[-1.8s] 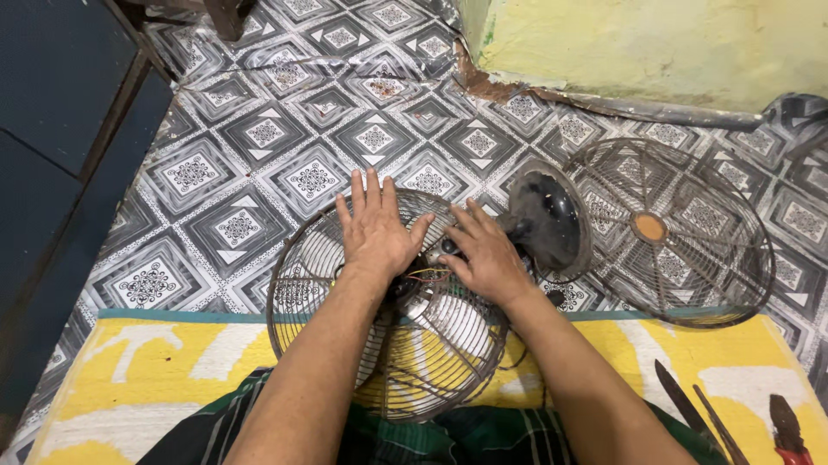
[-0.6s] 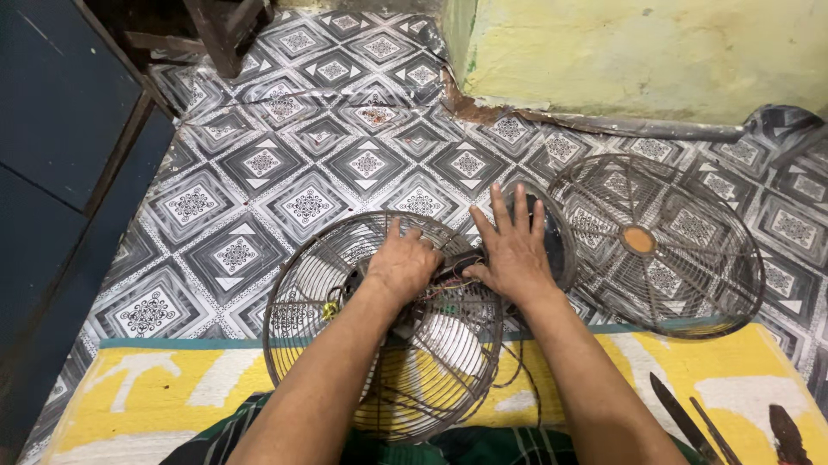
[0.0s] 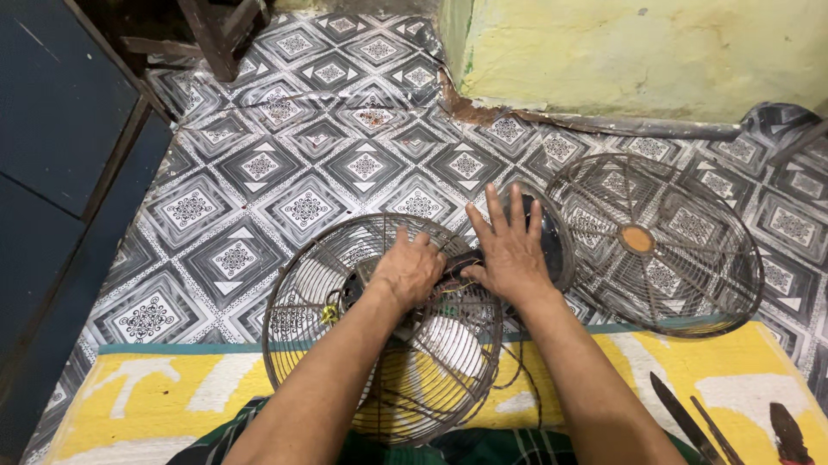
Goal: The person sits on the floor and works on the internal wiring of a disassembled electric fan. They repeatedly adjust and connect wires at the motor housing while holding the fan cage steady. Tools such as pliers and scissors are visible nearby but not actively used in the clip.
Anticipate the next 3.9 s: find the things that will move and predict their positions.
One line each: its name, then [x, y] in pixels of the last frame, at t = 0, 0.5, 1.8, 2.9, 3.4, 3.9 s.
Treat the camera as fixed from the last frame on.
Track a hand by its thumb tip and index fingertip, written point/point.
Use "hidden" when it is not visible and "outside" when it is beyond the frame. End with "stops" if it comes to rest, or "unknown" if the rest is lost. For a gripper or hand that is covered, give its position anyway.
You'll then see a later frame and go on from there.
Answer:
left hand: [431, 275]/[433, 258] [439, 273]/[432, 257] [441, 264]/[434, 254] [441, 273]/[429, 265] [430, 241]/[395, 193] [431, 238]/[390, 199]
right hand: [464, 276]/[469, 205] [467, 279]/[475, 213] [470, 279]/[479, 220] [462, 273]/[465, 231] [433, 282]/[443, 260] [435, 277]/[437, 252]

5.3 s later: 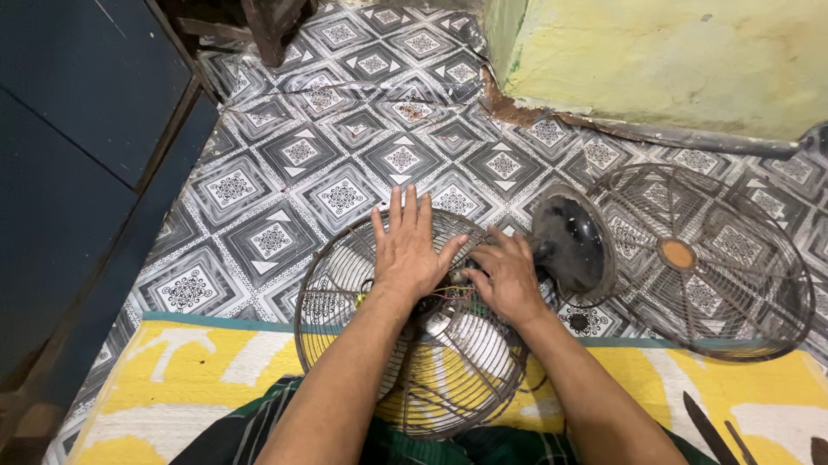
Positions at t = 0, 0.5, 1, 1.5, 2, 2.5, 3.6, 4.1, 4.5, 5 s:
electric fan with wire cage, motor and black base: [417, 316] [416, 313] [412, 308] [412, 309] [405, 306] stops
left hand: [466, 234]/[421, 192] [428, 233]/[400, 210] [421, 242]/[419, 232] [422, 238]/[420, 230] [417, 238]/[419, 233] [418, 237]/[417, 230] [437, 246]/[416, 211] [440, 318]/[413, 246] [429, 316]/[415, 245] [428, 324]/[421, 240]

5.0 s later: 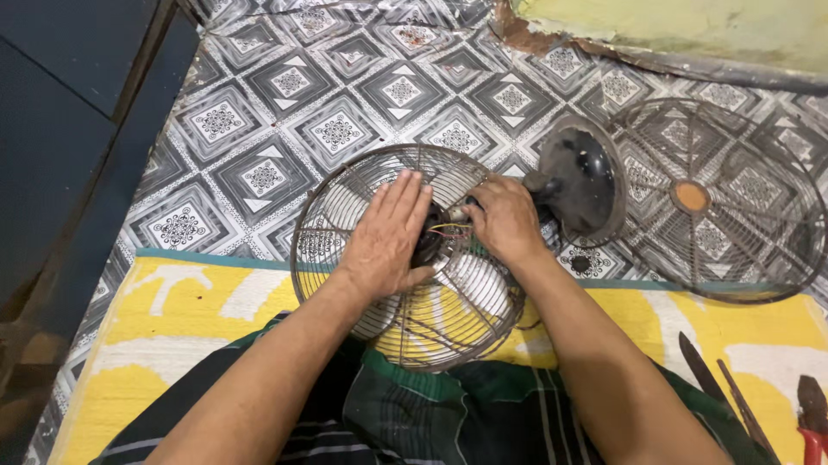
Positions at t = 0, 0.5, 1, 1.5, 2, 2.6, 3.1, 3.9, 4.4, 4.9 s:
electric fan with wire cage, motor and black base: [411, 251] [412, 252] [401, 251] [398, 249] [402, 248] [413, 245] [408, 248] [424, 255] [428, 257] [433, 258]
small round black knob: [581, 264] [581, 264] [581, 264] [581, 264] [581, 264] [581, 264] [581, 264] [581, 264] [563, 258] [546, 253]
left hand: [430, 273]/[423, 186] [440, 269]/[417, 184] [434, 265]/[408, 184] [432, 258]/[407, 182] [431, 256]/[407, 181] [435, 254]/[415, 179] [433, 255]/[414, 182] [427, 256]/[424, 188] [431, 259]/[427, 190] [453, 250]/[444, 196]
right hand: [466, 211]/[469, 195] [460, 211]/[467, 193] [453, 203]/[459, 187] [454, 202]/[459, 186] [485, 180]/[480, 165] [461, 203]/[462, 180] [458, 206]/[463, 190] [647, 223]/[652, 225] [576, 271]/[582, 267] [509, 263]/[512, 254]

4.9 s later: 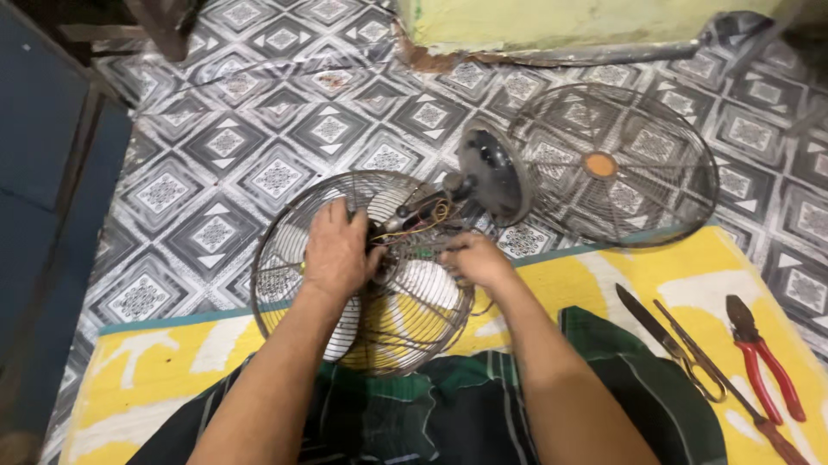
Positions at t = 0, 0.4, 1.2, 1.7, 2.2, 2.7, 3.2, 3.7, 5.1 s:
electric fan with wire cage, motor and black base: [370, 266] [371, 264] [374, 274] [378, 270] [379, 273] [383, 273] [380, 272] [380, 272] [395, 265]
small round black knob: [477, 238] [466, 239] hidden hidden hidden hidden hidden hidden [434, 233]
left hand: [386, 254]/[365, 207] [357, 279]/[298, 249] [386, 249]/[351, 203] [380, 205]/[373, 187] [358, 226]/[374, 205] [374, 232]/[376, 205] [366, 225]/[370, 202] [368, 207]/[369, 183] [390, 230]/[378, 195]
right hand: [447, 256]/[450, 247] [457, 240]/[461, 243] [420, 214]/[429, 191] [414, 221]/[444, 170] [416, 266]/[413, 203] [435, 238]/[417, 204] [432, 232]/[421, 198] [438, 196]/[446, 176] [430, 242]/[437, 229]

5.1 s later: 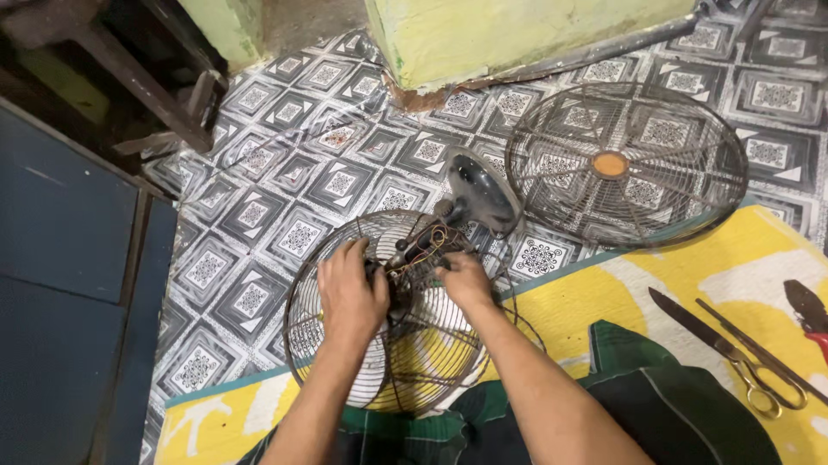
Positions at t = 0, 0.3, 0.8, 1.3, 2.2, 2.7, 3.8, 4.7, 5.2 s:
electric fan with wire cage, motor and black base: [391, 305] [394, 308] [392, 309] [390, 308] [386, 310] [384, 312] [396, 309] [384, 327] [375, 326]
small round black knob: [442, 264] [437, 270] [437, 273] [465, 269] [520, 261] [528, 276] stops
left hand: [383, 272]/[366, 241] [400, 258]/[398, 242] [400, 253]/[399, 248] [390, 253]/[391, 250] [395, 253]/[394, 249] [402, 247]/[397, 249] [398, 254]/[386, 253] [381, 236]/[336, 213] [383, 241]/[339, 213]
right hand: [440, 273]/[447, 259] [431, 276]/[441, 264] [428, 279]/[441, 268] [424, 283]/[439, 271] [513, 266]/[537, 261] [442, 301]/[459, 288] [416, 264]/[424, 212] [409, 265]/[404, 248] [409, 262]/[407, 242]

